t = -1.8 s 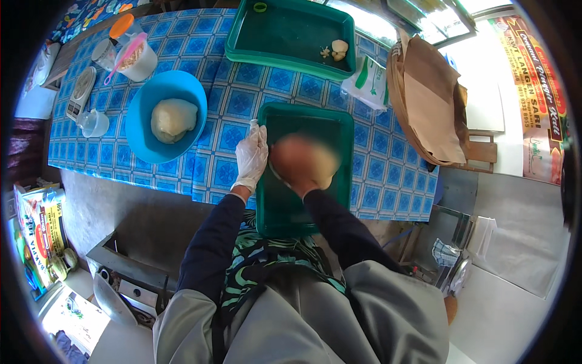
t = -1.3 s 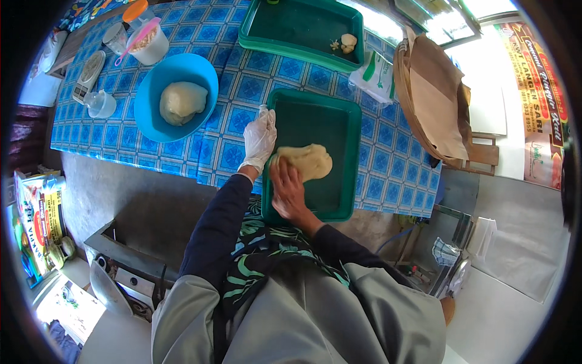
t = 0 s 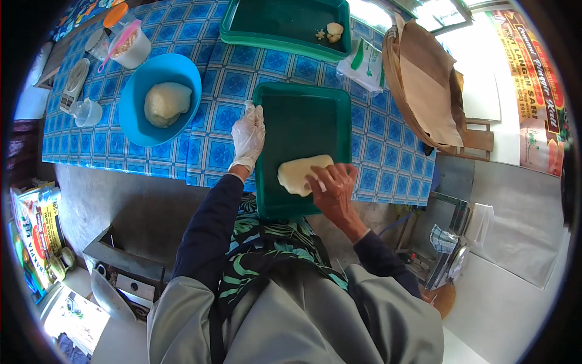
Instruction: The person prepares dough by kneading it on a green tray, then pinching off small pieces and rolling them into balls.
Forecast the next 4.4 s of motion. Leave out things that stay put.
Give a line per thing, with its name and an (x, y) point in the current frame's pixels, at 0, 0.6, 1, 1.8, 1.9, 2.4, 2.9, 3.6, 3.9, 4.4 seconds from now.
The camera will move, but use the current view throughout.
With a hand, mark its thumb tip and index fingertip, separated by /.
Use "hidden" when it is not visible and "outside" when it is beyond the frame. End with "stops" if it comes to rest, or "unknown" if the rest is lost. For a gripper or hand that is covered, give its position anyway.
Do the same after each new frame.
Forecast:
green plastic tray: (302, 148) (302, 148) (302, 148) (302, 148) (302, 148) (302, 148) (302, 148) (306, 154) (301, 124) (305, 125)
large yellowish dough lump: (305, 175) (297, 142) (307, 186) (308, 191) (308, 183) (307, 176) (311, 153) (302, 175) (304, 141) (291, 144)
left hand: (260, 108)/(254, 105) (263, 106)/(257, 101) (262, 109)/(256, 106) (260, 111)/(255, 106) (259, 111)/(253, 106) (256, 111)/(249, 106) (261, 109)/(258, 107) (265, 105)/(260, 105) (257, 80)/(252, 88) (260, 78)/(257, 86)
right hand: (307, 186)/(310, 168) (272, 128)/(280, 129) (269, 201)/(274, 194) (310, 156)/(314, 155) (306, 142)/(310, 143) (322, 164)/(331, 170) (310, 115)/(318, 119) (311, 142)/(316, 144) (325, 135)/(326, 125) (282, 170)/(281, 166)

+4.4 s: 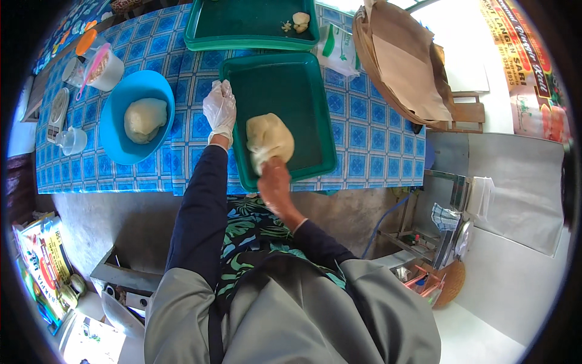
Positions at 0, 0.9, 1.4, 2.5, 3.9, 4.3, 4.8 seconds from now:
green plastic tray: (278, 119) (279, 119) (280, 116) (278, 116) (282, 121) (272, 127) (258, 139)
large yellowish dough lump: (269, 141) (273, 171) (281, 137) (291, 145) (317, 137) (288, 123) (288, 115)
left hand: (228, 81)/(227, 89) (229, 84)/(226, 90) (230, 83)/(222, 85) (226, 83)/(223, 91) (232, 84)/(223, 86) (237, 116)/(212, 102) (213, 123)/(208, 101)
right hand: (264, 168)/(263, 164) (248, 158)/(251, 150) (263, 124)/(269, 123) (309, 153)/(311, 147) (327, 139)/(321, 121) (286, 142)/(286, 110) (290, 105)/(292, 93)

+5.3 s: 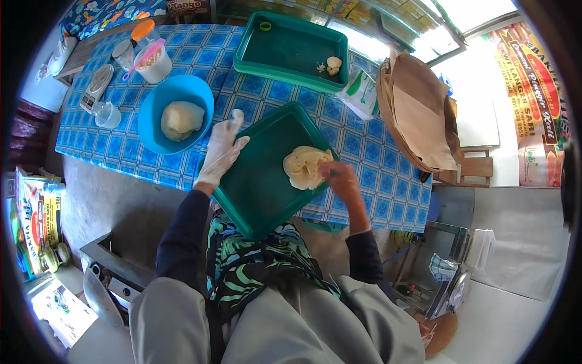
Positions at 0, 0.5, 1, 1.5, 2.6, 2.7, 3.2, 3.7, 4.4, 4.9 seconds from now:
green plastic tray: (270, 170) (267, 170) (270, 161) (278, 156) stops
large yellowish dough lump: (306, 167) (301, 168) (320, 165) (318, 166) (313, 168) stops
small dough ball: (334, 63) (334, 63) (334, 63) (334, 63) (331, 61) (329, 63) (328, 67) (327, 71) (319, 63) (323, 124)
left hand: (244, 140)/(247, 115) (220, 191)/(213, 184) (217, 155)/(210, 154) (222, 144)/(212, 137) (212, 160)/(205, 149) (187, 173)/(183, 165) (135, 190)/(136, 185) (129, 195)/(130, 190) (159, 189)/(160, 185) (159, 191)/(160, 189)
right hand: (320, 173)/(321, 157) (294, 148)/(294, 140) (326, 173)/(326, 160) (334, 152)/(328, 144) (330, 72)/(325, 66) (326, 69)/(321, 64) (326, 70)/(329, 73) (328, 70)/(328, 63) (318, 64)/(317, 57) (327, 126)/(320, 120)

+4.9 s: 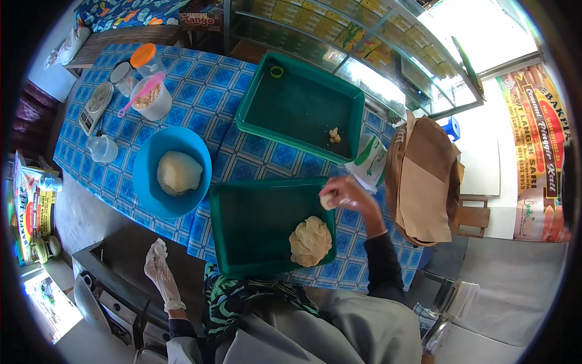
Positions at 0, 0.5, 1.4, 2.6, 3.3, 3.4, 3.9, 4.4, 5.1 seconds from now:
small dough scrap: (335, 136) (336, 131) (339, 121) hidden hidden hidden (241, 198) (241, 218) (261, 210)
left hand: (158, 247)/(159, 241) (160, 246)/(162, 239) (161, 252)/(162, 244) (162, 260)/(163, 252) (188, 253)/(191, 249) (217, 240)/(219, 241) (222, 228)/(210, 211) (221, 224)/(218, 210) (231, 228)/(234, 227)
right hand: (331, 201)/(325, 193) (331, 134)/(331, 126) (339, 118)/(338, 113) (337, 139)/(333, 137) (293, 187)/(292, 181) (270, 213)/(266, 205) (244, 200)/(242, 190) (243, 218)/(245, 207) (250, 219)/(245, 213)

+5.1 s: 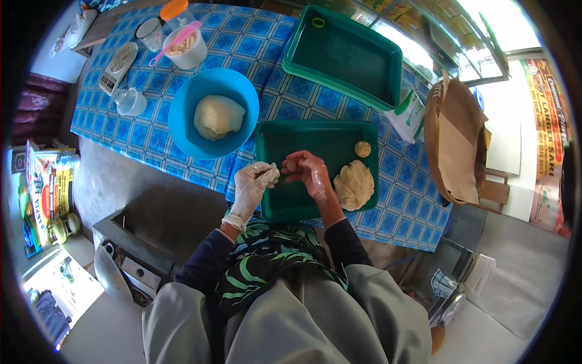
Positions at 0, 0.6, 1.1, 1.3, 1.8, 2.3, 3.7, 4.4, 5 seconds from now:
large yellowish dough lump: (354, 185) (354, 185) (354, 185) (354, 185) (353, 185) (362, 184) (370, 200) stops
small dough scrap: (306, 152) (323, 146) stops
left hand: (276, 169)/(278, 170) (220, 177)/(230, 175) (217, 175)/(228, 172) (234, 170)/(243, 169) (327, 197)/(332, 196) (352, 186)/(356, 187) (326, 167)/(330, 160) (333, 163)/(336, 156) (329, 160)/(334, 155)
right hand: (296, 160)/(289, 155) (283, 171)/(281, 163) (324, 159)/(325, 161) (359, 160)/(357, 158) (352, 181)/(355, 178) (359, 194)/(361, 192) (364, 144)/(364, 143) (340, 167)/(339, 158) (358, 152)/(357, 144)

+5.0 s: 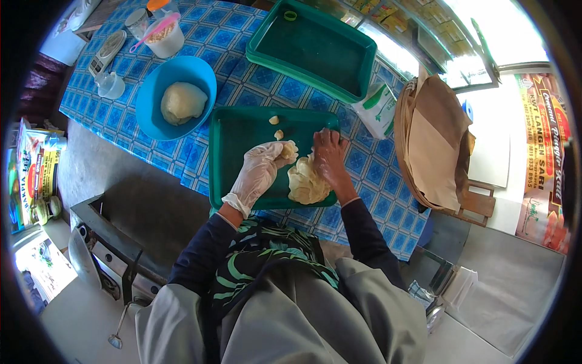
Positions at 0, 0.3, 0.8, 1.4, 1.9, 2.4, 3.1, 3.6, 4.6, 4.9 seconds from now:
bite-sized dough piece: (288, 152) (290, 153) (284, 163) (290, 155) (297, 164) (294, 163) (298, 161) (284, 164) hidden hidden
left hand: (280, 148)/(287, 144) (283, 150)/(290, 147) (280, 154)/(282, 153) (284, 157)/(289, 150) (295, 165)/(295, 162) (288, 161)/(291, 158) (273, 157)/(283, 156) (275, 159)/(282, 157) (168, 125)/(210, 123) (195, 116)/(238, 124)
right hand: (320, 146)/(319, 137) (305, 148)/(308, 143) (287, 163)/(292, 158) (297, 155)/(296, 152) (299, 164)/(296, 156) (295, 162)/(293, 157) (304, 158)/(301, 156) (286, 165)/(280, 155) (227, 192)/(227, 184) (205, 167)/(205, 157)

